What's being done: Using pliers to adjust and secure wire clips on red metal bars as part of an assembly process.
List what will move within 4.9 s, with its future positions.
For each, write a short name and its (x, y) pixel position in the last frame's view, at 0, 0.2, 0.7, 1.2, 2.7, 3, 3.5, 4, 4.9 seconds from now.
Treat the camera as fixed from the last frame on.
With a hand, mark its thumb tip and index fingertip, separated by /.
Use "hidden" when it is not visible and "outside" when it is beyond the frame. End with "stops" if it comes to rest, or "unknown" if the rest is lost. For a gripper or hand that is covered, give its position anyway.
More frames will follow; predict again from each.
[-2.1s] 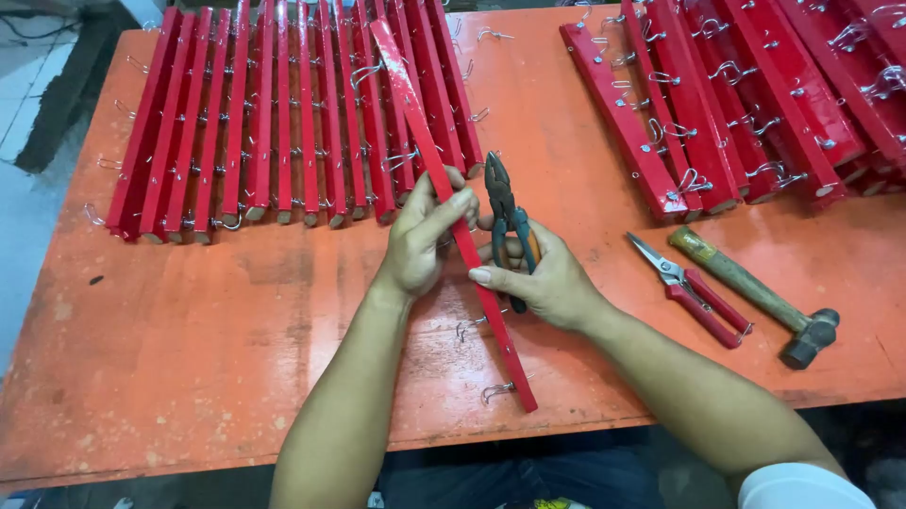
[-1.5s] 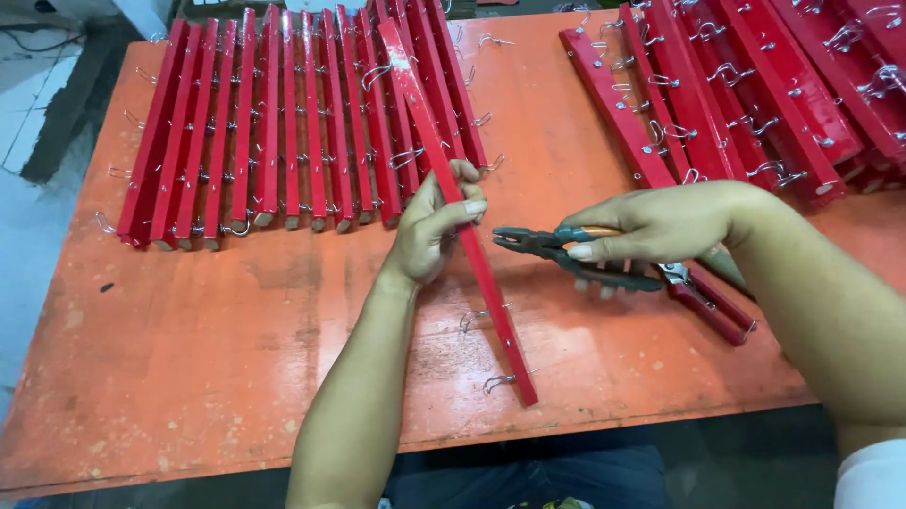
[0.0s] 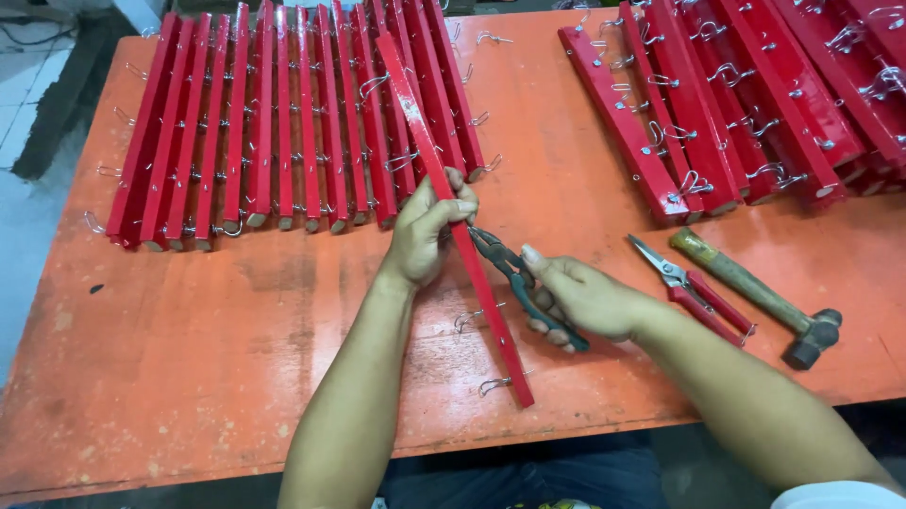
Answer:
red bar with wire hooks: (459, 223) (457, 224) (438, 213) (473, 228) (642, 190) (585, 226) (518, 332) (499, 320) (489, 313)
pliers with dark teal handles: (521, 283) (515, 287) (512, 272) (529, 247) (634, 217) (614, 229) (529, 272) (519, 255) (508, 251)
left hand: (469, 209)/(461, 182) (468, 207)/(460, 183) (418, 177)/(434, 170) (446, 176)/(456, 179) (470, 345)/(560, 366) (433, 201)/(468, 227) (477, 205)/(490, 203) (489, 204)/(479, 211) (468, 207)/(466, 212)
right hand: (527, 258)/(527, 301) (520, 262)/(517, 305) (507, 269)/(496, 288) (524, 279)/(515, 251) (637, 181)/(620, 199) (601, 197)/(590, 216) (497, 287)/(511, 294) (493, 281)/(507, 277) (477, 300)/(484, 263)

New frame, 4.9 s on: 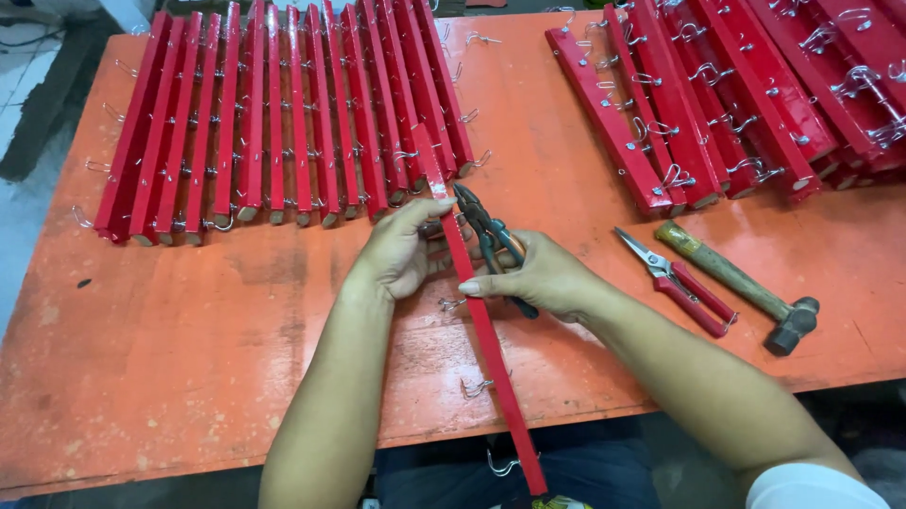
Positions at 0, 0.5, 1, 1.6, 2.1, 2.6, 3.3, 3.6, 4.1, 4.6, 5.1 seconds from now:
red bar with wire hooks: (476, 304) (477, 307) (470, 313) (474, 313) (465, 313) (453, 306) (464, 300) (471, 300) (477, 303) (467, 312) (466, 319)
pliers with dark teal handles: (494, 243) (541, 236) (534, 233) (533, 232) (522, 242) (497, 270) (486, 266) (487, 258) (490, 260) (478, 274) (473, 281)
left hand: (454, 199)/(452, 205) (452, 210)/(452, 211) (459, 208)/(462, 199) (459, 211)/(459, 204) (449, 209)/(446, 200) (444, 208)/(439, 196) (444, 186)/(444, 183) (452, 187)/(449, 181) (378, 160)/(386, 150) (365, 157)/(392, 154) (360, 163)/(388, 158)
right hand: (463, 291)/(471, 256) (537, 241)/(530, 251) (536, 236)/(530, 248) (527, 233)/(522, 246) (505, 221)/(529, 260) (492, 241)/(488, 287) (480, 264)/(472, 282) (466, 293)/(470, 272) (472, 299)/(476, 276) (457, 316)/(465, 290) (455, 325)/(468, 307)

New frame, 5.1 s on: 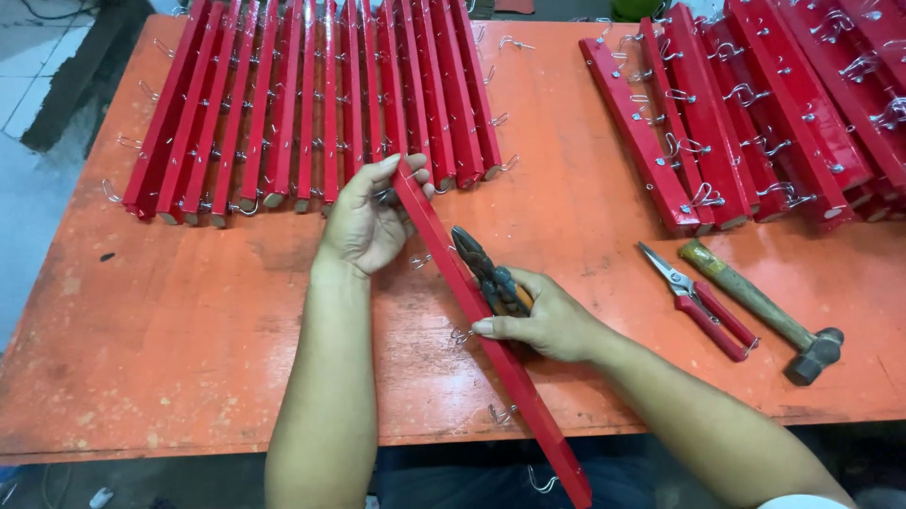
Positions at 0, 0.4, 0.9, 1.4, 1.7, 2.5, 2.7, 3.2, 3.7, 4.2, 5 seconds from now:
red bar with wire hooks: (486, 322) (481, 327) (474, 334) (456, 324) (461, 324) (464, 341) (462, 341) (457, 343) (471, 302) (511, 230) (504, 186)
pliers with dark teal handles: (495, 286) (495, 282) (507, 204) (497, 186) (501, 186) (475, 242) (471, 246) (480, 269) (511, 304) (563, 232) (570, 225)
left hand: (391, 158)/(418, 156) (402, 162)/(414, 164) (416, 161)/(417, 173) (424, 168)/(423, 180) (423, 171)/(427, 176) (430, 170)/(429, 184) (433, 167)/(431, 183) (429, 159)/(433, 176) (340, 125)/(364, 138) (392, 141)/(375, 127) (464, 180)/(454, 153)
right hand: (475, 328)/(488, 311) (478, 326)/(493, 312) (503, 206)/(503, 218) (482, 188)/(505, 209) (485, 187)/(501, 206) (471, 211)/(473, 252) (470, 220)/(467, 256) (469, 266)/(461, 286) (514, 348)/(499, 325) (532, 278)/(539, 263) (540, 252)/(553, 237)

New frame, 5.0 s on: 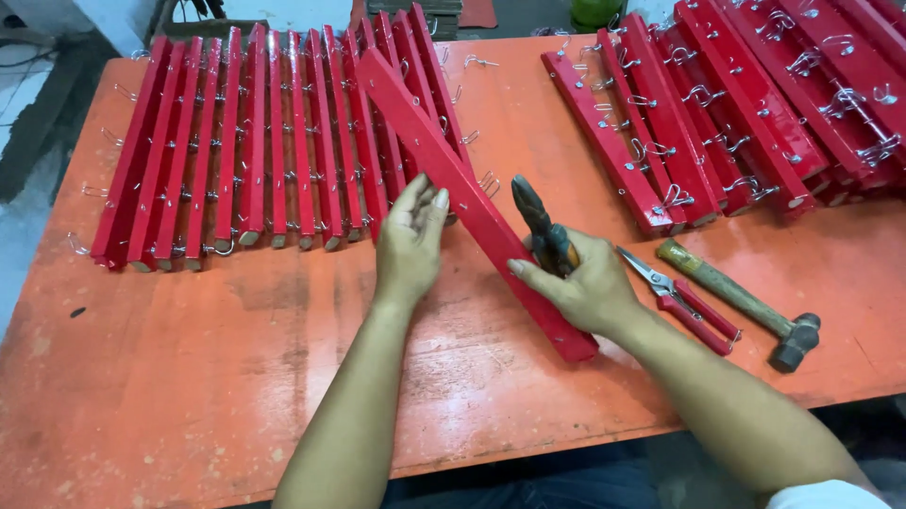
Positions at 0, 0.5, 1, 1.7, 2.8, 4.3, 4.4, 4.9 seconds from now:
red bar with wire hooks: (476, 209) (485, 112) (456, 99) stops
red bar with wire hooks: (606, 140) (606, 140) (606, 140) (606, 140) (594, 127) (543, 217) (541, 216) (516, 175)
pliers with dark teal handles: (546, 238) (511, 102) (473, 85) (468, 82) (575, 141) (592, 272) (592, 271) (638, 177)
left hand: (438, 202)/(426, 176) (483, 232)/(470, 186) (485, 234)/(469, 187) (483, 238)/(473, 193) (502, 241)/(503, 214) (484, 221)/(488, 193) (480, 224)/(485, 196) (470, 212)/(455, 193)
right hand: (520, 266)/(530, 251) (493, 138)/(509, 137) (462, 110)/(486, 121) (455, 103)/(485, 116) (598, 146)/(610, 141) (609, 234)/(607, 215) (612, 238)/(606, 214) (587, 173)/(594, 189)

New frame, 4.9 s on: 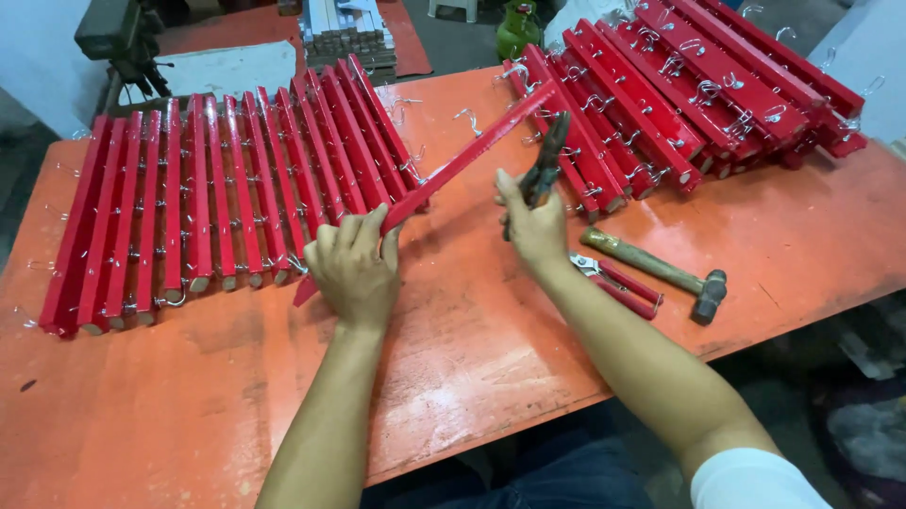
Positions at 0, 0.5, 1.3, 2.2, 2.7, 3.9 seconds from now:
red bar with wire hooks: (432, 185) (472, 164) (439, 287) (402, 339) (371, 343) (369, 350)
pliers with dark teal handles: (539, 173) (500, 169) (439, 220) (401, 270) (384, 294) (426, 264)
left hand: (400, 224)/(383, 209) (438, 240)/(421, 223) (319, 214)/(310, 178) (210, 220)/(268, 189) (219, 205)/(296, 208) (319, 210)/(346, 239)
right hand: (496, 176)/(507, 190) (471, 166)/(479, 172) (407, 245)/(408, 229) (381, 304)/(380, 285) (368, 335)/(358, 298) (424, 268)/(415, 283)

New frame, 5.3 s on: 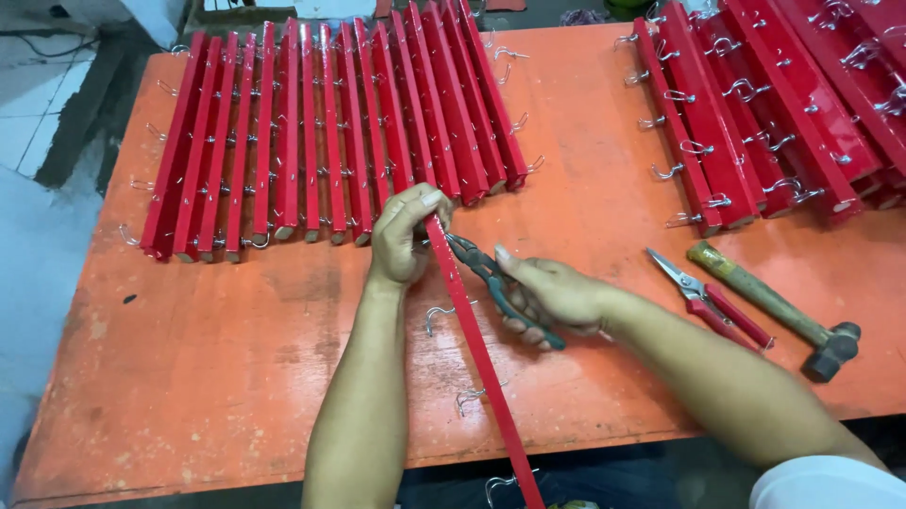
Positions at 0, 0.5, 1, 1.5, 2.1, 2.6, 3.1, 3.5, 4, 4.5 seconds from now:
red bar with wire hooks: (480, 356) (490, 353) (514, 322) (538, 301) (501, 331) (494, 335) stops
pliers with dark teal handles: (498, 283) (492, 294) (526, 248) (549, 226) (510, 254) (503, 258) (553, 252) (546, 273) (549, 266) (522, 295)
left hand: (436, 192)/(446, 219) (419, 176)/(449, 204) (429, 196)/(412, 153) (495, 223)/(502, 204) (410, 187)/(481, 182) (420, 182)/(470, 193) (468, 194)/(478, 187) (468, 192)/(480, 190) (465, 192)/(474, 200) (469, 196)/(467, 198)
right hand: (498, 259)/(495, 308) (488, 274)/(474, 301) (501, 278)/(509, 268) (522, 238)/(527, 233) (485, 282)/(492, 275) (478, 288)/(481, 273) (550, 264)/(545, 276) (546, 278)/(547, 298) (543, 263)/(551, 286) (520, 270)/(522, 330)

